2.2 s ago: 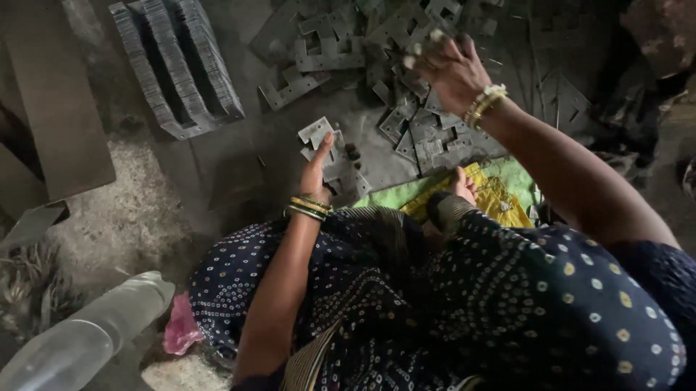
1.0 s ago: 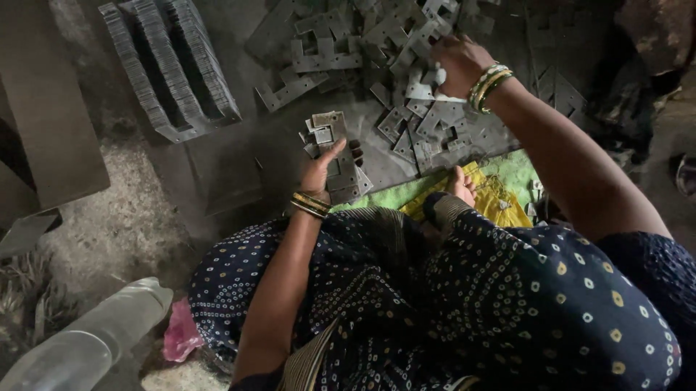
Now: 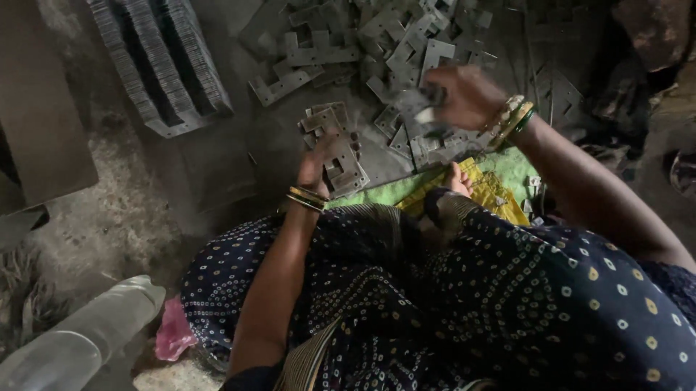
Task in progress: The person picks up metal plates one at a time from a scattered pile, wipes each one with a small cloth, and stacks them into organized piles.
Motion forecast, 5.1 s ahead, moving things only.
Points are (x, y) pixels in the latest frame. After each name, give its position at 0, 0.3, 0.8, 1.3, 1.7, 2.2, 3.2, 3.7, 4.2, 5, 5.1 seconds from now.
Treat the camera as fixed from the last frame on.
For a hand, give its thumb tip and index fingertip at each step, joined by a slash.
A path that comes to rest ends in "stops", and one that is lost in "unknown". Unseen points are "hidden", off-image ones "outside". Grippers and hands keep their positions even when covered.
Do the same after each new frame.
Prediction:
first bunch of notched metal plates: (334, 150) (333, 149) (336, 151) (335, 144) (337, 141) (344, 136) (337, 137) (337, 141) (341, 139) (334, 140) (334, 145)
left hand: (331, 136)/(339, 131) (322, 134)/(341, 130) (331, 136)/(339, 129) (323, 133)/(328, 124) (328, 130)/(342, 128) (336, 125)/(344, 123) (308, 124)/(309, 114) (314, 132)/(330, 123) (320, 126)/(326, 117) (321, 127)/(334, 124) (325, 128)/(337, 124)
right hand: (434, 104)/(431, 88) (424, 80)/(442, 59) (425, 112)/(418, 83) (435, 100)/(421, 59) (434, 92)/(420, 80) (422, 154)/(430, 114) (441, 123)/(464, 104) (445, 114)/(459, 92) (436, 132)/(399, 127) (401, 131)/(400, 111) (389, 137)/(388, 119)

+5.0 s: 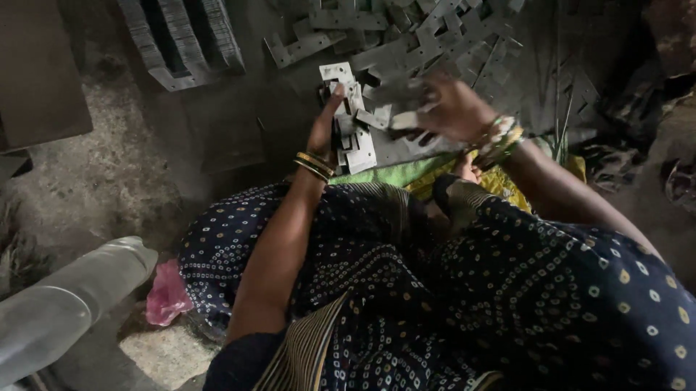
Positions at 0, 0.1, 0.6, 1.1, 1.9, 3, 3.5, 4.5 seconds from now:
left hand: (339, 101)/(351, 101) (343, 103)/(354, 101) (346, 114)/(352, 114) (333, 112)/(339, 103) (332, 100)/(344, 98) (336, 107)/(343, 102) (335, 110)/(345, 106) (337, 114)/(347, 106)
right hand: (422, 115)/(422, 94) (409, 120)/(410, 101) (409, 76)/(427, 57) (444, 66)/(423, 47) (433, 95)/(421, 87) (490, 64)/(483, 35) (471, 63)/(462, 40) (412, 79)/(426, 55)

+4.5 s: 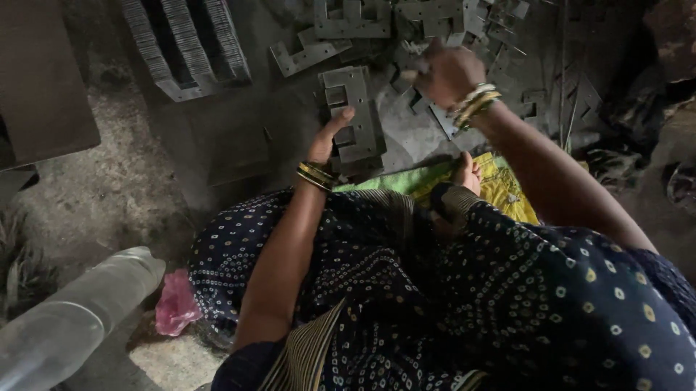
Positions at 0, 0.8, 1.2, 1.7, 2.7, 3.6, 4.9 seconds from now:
left hand: (341, 114)/(351, 106) (339, 107)/(352, 100) (349, 110)/(361, 107) (334, 110)/(353, 104) (339, 99)/(353, 97) (336, 105)/(358, 100) (343, 103)/(353, 97)
right hand: (416, 78)/(431, 53) (438, 114)/(456, 82) (455, 89)/(456, 72) (459, 27)/outside (475, 77)/(492, 47) (441, 50)/(457, 14) (397, 57)/(396, 37)

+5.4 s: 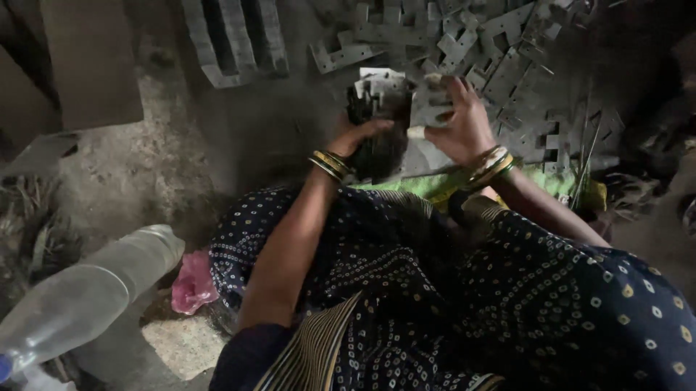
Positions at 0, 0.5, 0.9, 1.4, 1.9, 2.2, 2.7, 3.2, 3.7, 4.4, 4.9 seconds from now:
first bunch of notched metal plates: (380, 122) (399, 151) (384, 134) (395, 135) (399, 137) (416, 138) (420, 124) (268, 89) (239, 97) (222, 94) (222, 94)
single notched metal plate: (552, 141) (552, 141) (552, 141) (552, 141) (552, 141) (552, 141) (537, 121) hidden hidden hidden hidden
left hand: (378, 126)/(388, 113) (410, 171)/(405, 132) (336, 105)/(336, 90) (339, 102)/(366, 96) (362, 112)/(367, 93) (402, 160)/(409, 124) (402, 135)/(409, 109) (263, 113)/(258, 75) (246, 113)/(222, 57) (318, 94)/(345, 100) (332, 101)/(336, 93)
right hand: (424, 129)/(434, 77) (414, 164)/(425, 121) (400, 157)/(415, 106) (406, 157)/(431, 102) (403, 162)/(433, 108) (416, 157)/(444, 110) (521, 129)/(530, 112) (551, 138)/(569, 126) (559, 133)/(576, 114) (477, 116)/(469, 105) (465, 108)/(445, 89)

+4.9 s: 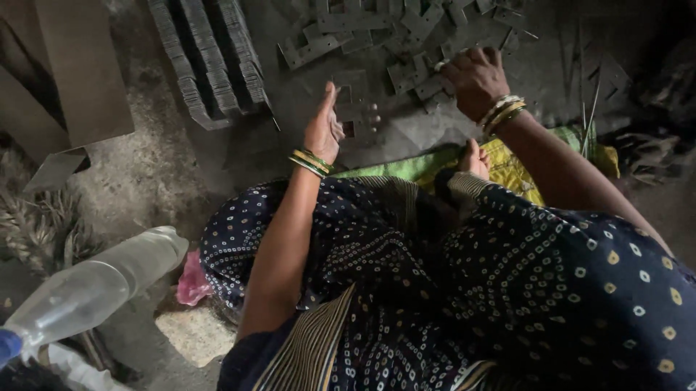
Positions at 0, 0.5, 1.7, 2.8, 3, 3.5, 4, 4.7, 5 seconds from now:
second bunch of notched metal plates: (353, 106) (360, 119) (300, 104) (318, 104) (333, 116) (318, 103) (330, 105) (334, 104) (329, 100)
left hand: (327, 92)/(333, 85) (343, 96)/(354, 93) (271, 92)/(295, 81) (289, 90)/(293, 81) (308, 99)/(311, 83) (284, 84)/(316, 77) (291, 88)/(303, 87) (295, 81)/(302, 76) (287, 84)/(298, 76)
right hand: (464, 84)/(441, 67) (435, 81)/(416, 73) (377, 58)/(367, 33) (370, 83)/(353, 75) (385, 47)/(376, 6) (393, 47)/(401, 15) (385, 15)/outside (380, 59)/(392, 42) (393, 96)/(381, 71)

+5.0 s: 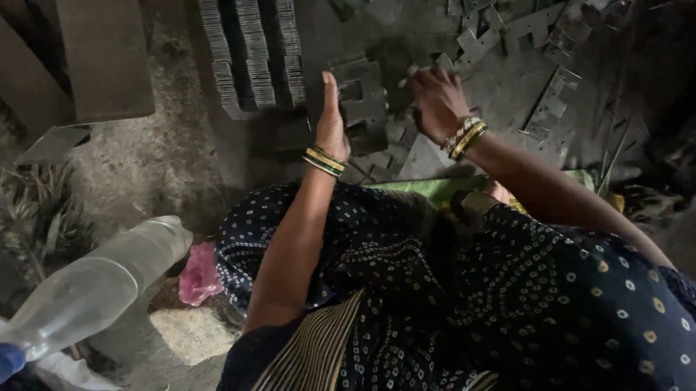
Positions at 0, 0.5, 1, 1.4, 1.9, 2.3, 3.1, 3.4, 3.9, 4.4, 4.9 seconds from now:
second bunch of notched metal plates: (361, 105) (353, 104) (367, 107) (369, 113) (380, 120) (377, 123) (402, 125) (407, 134) (404, 136) (415, 137) (423, 131)
single notched metal plate: (458, 104) (458, 104) (458, 104) (458, 104) (455, 111) (458, 81) hidden hidden hidden hidden hidden
thin metal rods: (613, 141) (613, 141) (613, 141) (613, 141) (613, 141) (613, 141) (613, 141) (613, 141) (624, 131) (636, 163) (642, 133)
left hand: (325, 83)/(332, 77) (308, 85)/(314, 75) (328, 85)/(327, 70) (339, 103)/(336, 82) (342, 98)/(354, 93) (353, 107)/(359, 96) (375, 94)/(412, 108) (388, 99)/(423, 114) (404, 114)/(409, 111) (427, 136)/(426, 126) (420, 108)/(431, 114)
right hand: (423, 110)/(415, 84) (441, 50)/(428, 18) (477, 60)/(466, 33) (470, 53)/(472, 36) (446, 118)/(454, 93) (457, 102)/(469, 88) (497, 117)/(514, 88) (499, 117)/(490, 92) (604, 156)/(621, 148) (666, 96)/(673, 90) (632, 146)/(654, 119)

